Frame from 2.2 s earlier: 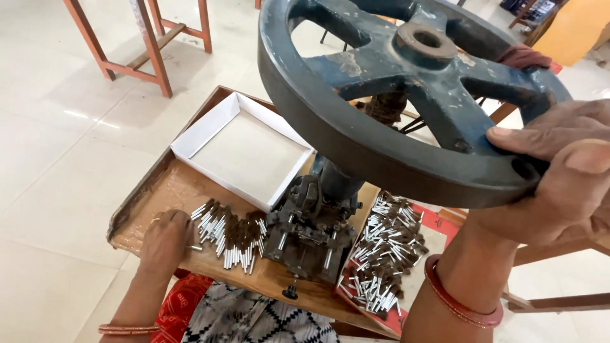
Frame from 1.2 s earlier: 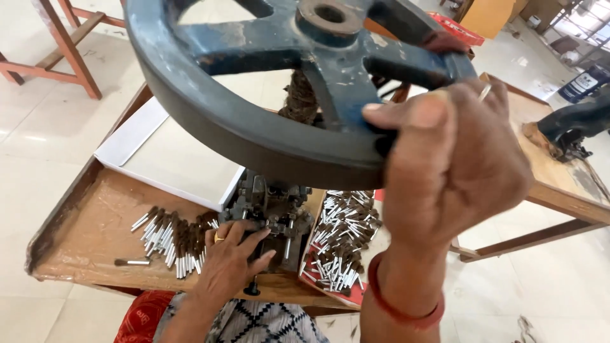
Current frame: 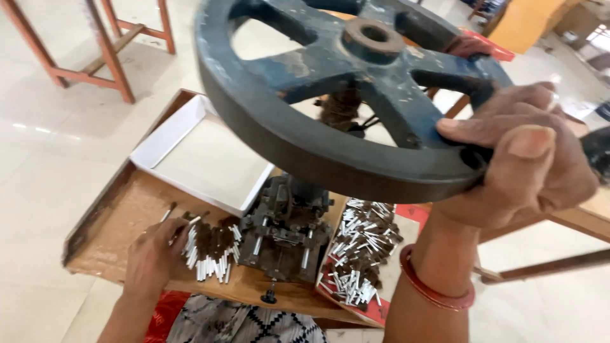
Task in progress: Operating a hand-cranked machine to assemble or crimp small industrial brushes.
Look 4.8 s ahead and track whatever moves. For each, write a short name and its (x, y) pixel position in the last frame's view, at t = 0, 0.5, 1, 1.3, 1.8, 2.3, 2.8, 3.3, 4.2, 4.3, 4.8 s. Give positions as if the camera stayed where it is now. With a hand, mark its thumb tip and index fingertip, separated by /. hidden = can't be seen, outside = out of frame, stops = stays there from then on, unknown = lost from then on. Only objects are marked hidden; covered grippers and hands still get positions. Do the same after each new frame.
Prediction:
blue cast-iron press handwheel: (368, 53) (377, 54) (369, 66) (357, 61) (365, 48) (362, 59) (380, 56) (360, 65) (365, 51) (364, 51) (376, 53)
small brush with metal ferrule: (189, 224) (283, 229) hidden hidden hidden hidden hidden hidden hidden hidden hidden
small brush with metal ferrule: (168, 212) (168, 212) (168, 212) (168, 212) (165, 212) (286, 243) (311, 238) hidden hidden hidden hidden
small brush with metal ferrule: hidden hidden hidden hidden hidden hidden hidden hidden (221, 238) (268, 241) (287, 232)
left hand: (188, 232)/(185, 225) (298, 256)/(282, 227) (284, 256)/(285, 235) (287, 250)/(292, 237) (177, 223)/(173, 224) (272, 246)/(268, 241) (292, 269)/(284, 235) (280, 254)/(285, 242) (222, 246)/(218, 238) (262, 249)/(261, 241) (295, 268)/(284, 233)
right hand: (529, 131)/(472, 145) (526, 140)/(461, 131) (376, 117)/(368, 155) (447, 143)/(406, 142) (509, 140)/(464, 139) (542, 131)/(469, 133) (551, 132)/(473, 139) (436, 159)/(397, 146) (547, 134)/(473, 134) (551, 131)/(474, 138) (546, 132)/(472, 129)

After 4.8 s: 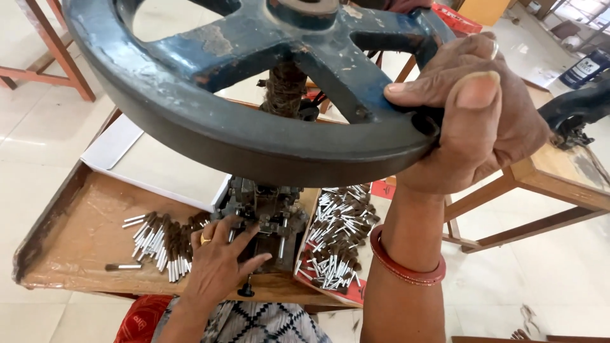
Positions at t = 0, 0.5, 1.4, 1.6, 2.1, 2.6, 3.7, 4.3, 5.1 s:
blue cast-iron press handwheel: (300, 17) (289, 24) (306, 16) (287, 18) (280, 29) (271, 13) (290, 12) (284, 15) (285, 37)
small brush with metal ferrule: hidden hidden hidden hidden hidden hidden hidden (132, 255) (256, 227)
left hand: (268, 260)/(254, 226) (261, 244)/(256, 224) (42, 244)/(23, 251) (35, 254)/(24, 261) (27, 251)/(19, 268) (31, 245)/(27, 257) (102, 235)/(86, 216) (147, 241)/(148, 228) (261, 261)/(251, 224)
right hand: (481, 93)/(414, 98) (249, 122)/(260, 112) (489, 71)/(412, 88) (466, 65)/(400, 91) (443, 85)/(391, 104) (431, 77)/(385, 92) (439, 71)/(390, 89) (478, 54)/(410, 83) (486, 56)/(420, 77)

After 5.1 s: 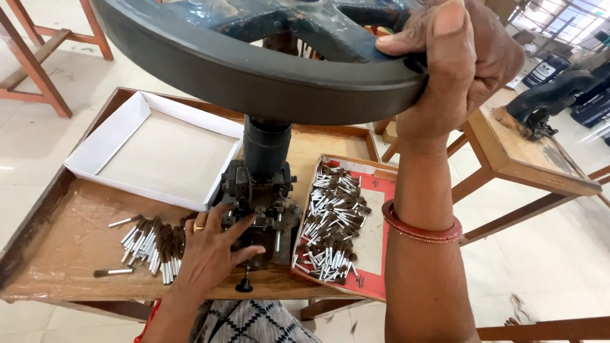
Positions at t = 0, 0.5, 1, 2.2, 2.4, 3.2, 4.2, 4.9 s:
blue cast-iron press handwheel: (291, 11) (296, 11) outside (293, 6) (297, 11) outside outside (286, 0)
small brush with metal ferrule: (255, 216) (277, 223) (298, 230) hidden hidden hidden hidden hidden
small brush with metal ferrule: (125, 221) (125, 221) (125, 221) (249, 221) (255, 216) (276, 231) hidden hidden
small brush with metal ferrule: hidden hidden hidden hidden hidden hidden (243, 222) (255, 219)
left hand: (262, 249)/(249, 214) (258, 241)/(253, 226) (295, 245)/(304, 229) (257, 229)/(243, 220) (262, 249)/(247, 218) (273, 240)/(290, 225) (241, 229)/(237, 225) (259, 243)/(251, 224)
right hand: (462, 17)/(408, 46) (244, 28)/(268, 76) (444, 33)/(389, 72) (459, 30)/(400, 57) (465, 29)/(406, 55) (424, 32)/(373, 60) (454, 25)/(396, 62) (360, 33)/(338, 73)

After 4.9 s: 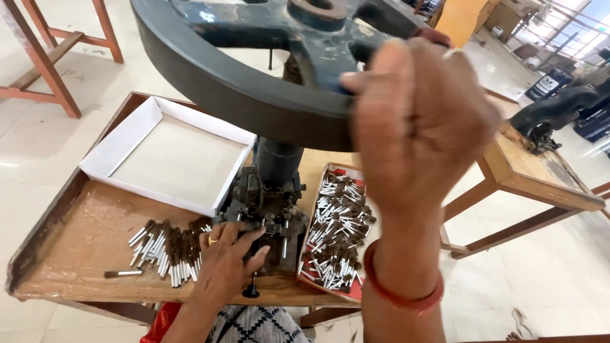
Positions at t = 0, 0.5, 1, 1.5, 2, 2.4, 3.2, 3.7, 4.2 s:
blue cast-iron press handwheel: (314, 21) (312, 25) (289, 18) (308, 23) (304, 7) (312, 12) (317, 33) (298, 10) (307, 7)
small brush with metal ferrule: hidden hidden hidden hidden hidden (244, 232) (263, 233) hidden hidden
left hand: (267, 252)/(260, 232) (277, 241)/(282, 228) (263, 247)/(261, 229) (232, 237)/(219, 246) (121, 242)/(122, 244) (240, 236)/(237, 232) (266, 252)/(259, 237) (271, 237)/(275, 229) (136, 244)/(132, 245)
right hand: (388, 55)/(361, 91) (471, 60)/(412, 85) (441, 58)/(384, 90) (441, 80)/(414, 78) (458, 61)/(410, 68) (465, 55)/(404, 86) (310, 62)/(317, 110) (457, 51)/(401, 85) (436, 86)/(413, 54)

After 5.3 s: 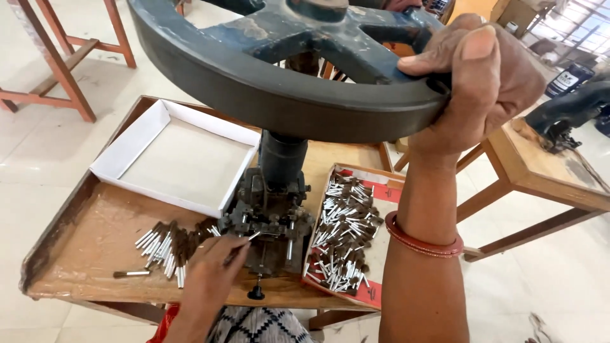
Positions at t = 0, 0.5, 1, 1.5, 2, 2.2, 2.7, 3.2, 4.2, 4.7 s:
blue cast-iron press handwheel: (315, 17) (319, 28) (325, 18) (277, 13) (325, 8) (295, 18) (319, 20) (320, 13) (321, 19) (319, 12)
small brush with metal ferrule: (132, 273) (132, 273) (132, 273) (132, 273) (144, 259) (150, 253) (214, 236) (269, 222) hidden hidden
small brush with metal ferrule: (248, 240) (270, 228) (275, 231) (280, 235) hidden hidden hidden hidden hidden hidden
left hand: (242, 245)/(241, 239) (274, 259)/(266, 227) (276, 248)/(266, 231) (277, 247)/(294, 231) (140, 275)/(143, 260) (164, 267)/(163, 246) (279, 237)/(264, 227) (277, 258)/(268, 225) (180, 259)/(173, 244) (186, 241)/(181, 235)
right hand: (488, 43)/(436, 72) (489, 46)/(430, 71) (369, 53)/(351, 86) (428, 36)/(382, 62) (426, 53)/(387, 69) (440, 56)/(397, 69) (481, 45)/(419, 68) (479, 42)/(416, 77) (468, 56)/(412, 80) (469, 63)/(414, 77)

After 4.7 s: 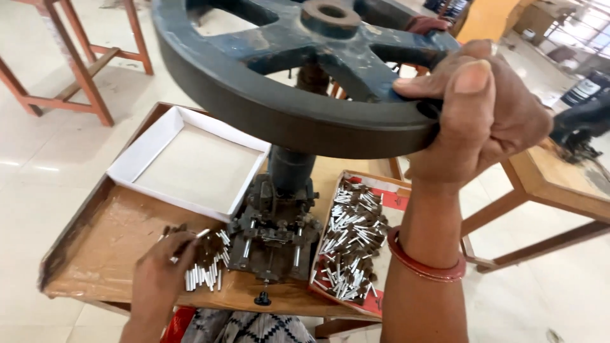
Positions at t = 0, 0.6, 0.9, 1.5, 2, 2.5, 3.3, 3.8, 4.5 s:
blue cast-iron press handwheel: (327, 30) (330, 41) (333, 37) (306, 35) (329, 34) (328, 35) (324, 34) (331, 37) (290, 29)
small brush with metal ferrule: (195, 238) (276, 232) (281, 233) hidden hidden hidden hidden hidden hidden
left hand: (194, 246)/(189, 241) (283, 265)/(274, 231) (282, 258)/(277, 238) (318, 263)/(328, 252) (295, 251)/(293, 230) (291, 259)/(279, 264) (264, 243)/(263, 236) (283, 268)/(275, 234) (293, 252)/(305, 239)
right hand: (477, 82)/(422, 93) (475, 75)/(414, 98) (423, 71)/(393, 116) (459, 68)/(410, 95) (464, 78)/(414, 98) (433, 126)/(423, 88) (463, 83)/(409, 95) (464, 85)/(408, 101) (453, 62)/(406, 92)

